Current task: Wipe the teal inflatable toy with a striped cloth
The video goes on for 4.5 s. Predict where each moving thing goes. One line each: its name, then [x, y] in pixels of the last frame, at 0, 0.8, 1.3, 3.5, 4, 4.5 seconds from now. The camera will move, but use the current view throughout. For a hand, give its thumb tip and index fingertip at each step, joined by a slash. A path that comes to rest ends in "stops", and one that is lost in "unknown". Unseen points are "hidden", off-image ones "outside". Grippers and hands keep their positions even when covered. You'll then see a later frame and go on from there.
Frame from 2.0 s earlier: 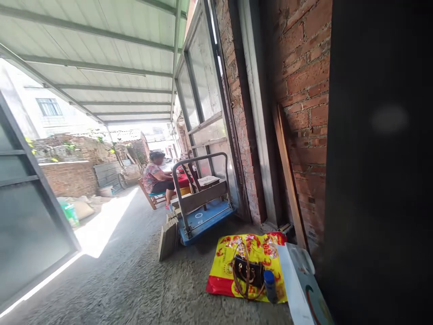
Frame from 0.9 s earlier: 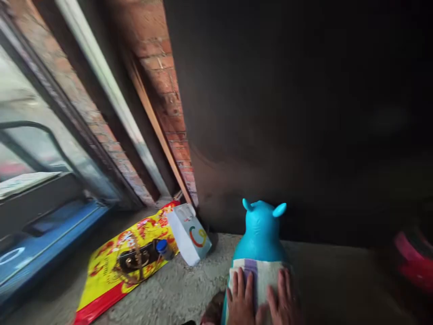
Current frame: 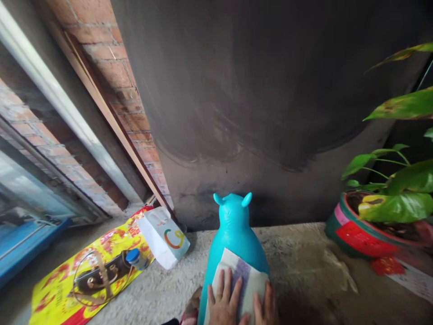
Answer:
white and purple striped cloth: [244, 287] [240, 260] [240, 278] [236, 246] [236, 289] [234, 267]
left hand: [240, 318]/[239, 279] [242, 279]/[237, 254] [240, 302]/[233, 272] [207, 265]/[212, 256] [220, 282]/[218, 265] [230, 257]/[225, 241]

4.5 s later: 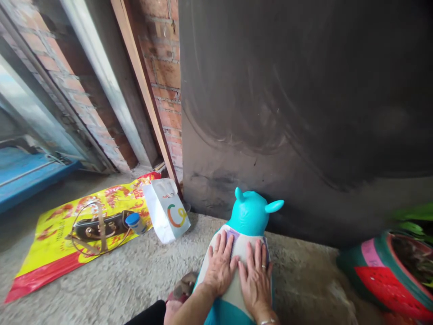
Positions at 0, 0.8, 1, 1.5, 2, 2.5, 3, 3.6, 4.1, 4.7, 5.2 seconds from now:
white and purple striped cloth: [237, 269] [236, 281] [236, 261] [237, 274] [234, 275] [232, 269] [231, 289] [231, 278] [230, 285] [231, 269] [234, 292]
left hand: [235, 257]/[231, 237] [232, 280]/[229, 256] [231, 252]/[228, 234] [226, 273]/[224, 251] [225, 272]/[223, 250] [224, 261]/[221, 243] [215, 292]/[214, 270] [215, 279]/[212, 260] [214, 290]/[212, 268] [219, 264]/[216, 246] [215, 302]/[214, 275]

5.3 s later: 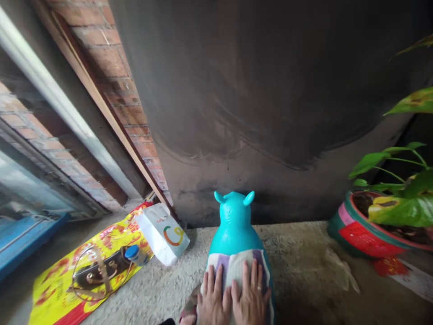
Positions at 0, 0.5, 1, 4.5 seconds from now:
left hand: [224, 289]/[218, 269] [230, 273]/[224, 255] [241, 296]/[237, 269] [227, 277]/[219, 258]
right hand: [236, 281]/[246, 264] [241, 267]/[248, 250] [255, 295]/[266, 277] [232, 287]/[230, 270]

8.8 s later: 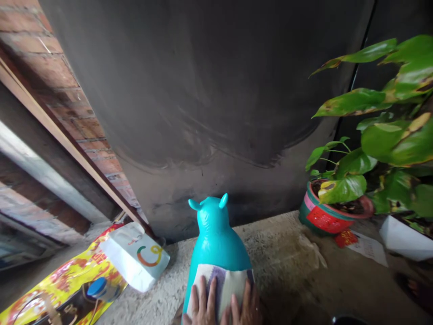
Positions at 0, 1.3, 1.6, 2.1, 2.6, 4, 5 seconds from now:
white and purple striped cloth: [225, 291] [222, 282] [214, 261] [215, 256] [215, 260] [212, 241] [222, 291]
right hand: [235, 297]/[250, 279] [228, 286]/[236, 268] [218, 249]/[230, 233] [219, 251]/[231, 235] [219, 261]/[226, 244] [215, 233]/[225, 216] [228, 299]/[249, 279]

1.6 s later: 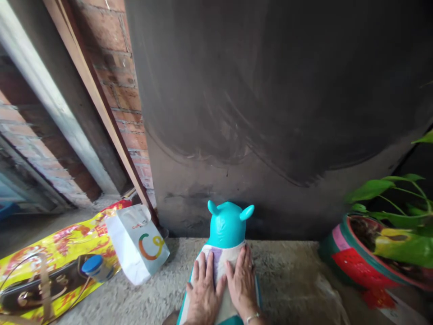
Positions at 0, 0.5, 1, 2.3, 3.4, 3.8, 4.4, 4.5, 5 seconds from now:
white and purple striped cloth: [222, 278] [223, 272] [222, 277] [223, 253] [227, 322] [223, 313] outside outside outside
left hand: [218, 276]/[210, 255] [218, 276]/[209, 255] [216, 296]/[211, 269] [218, 270]/[211, 252] outside/[212, 303] [216, 323]/[211, 289] outside/[205, 303] outside/[203, 307] outside/[231, 303]
right hand: [229, 265]/[244, 249] [229, 268]/[246, 253] [228, 280]/[241, 264] [229, 245]/[245, 229] outside/[264, 320] unknown

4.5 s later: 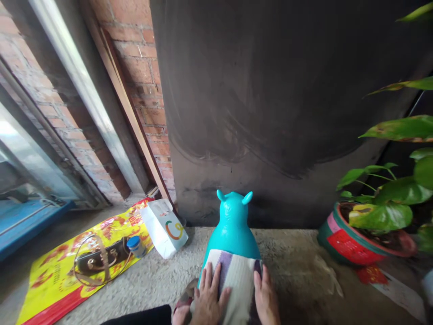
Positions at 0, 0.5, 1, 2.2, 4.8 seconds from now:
white and purple striped cloth: [234, 285] [231, 290] [235, 298] [229, 285] [227, 261]
left hand: [223, 288]/[216, 266] [228, 282]/[236, 261] [215, 287]/[219, 280] [215, 284]/[214, 273] [220, 257]/[215, 245]
right hand: [252, 276]/[253, 265] [252, 281]/[245, 284] [264, 277]/[257, 277] [255, 302]/[248, 285] [225, 281]/[225, 261]

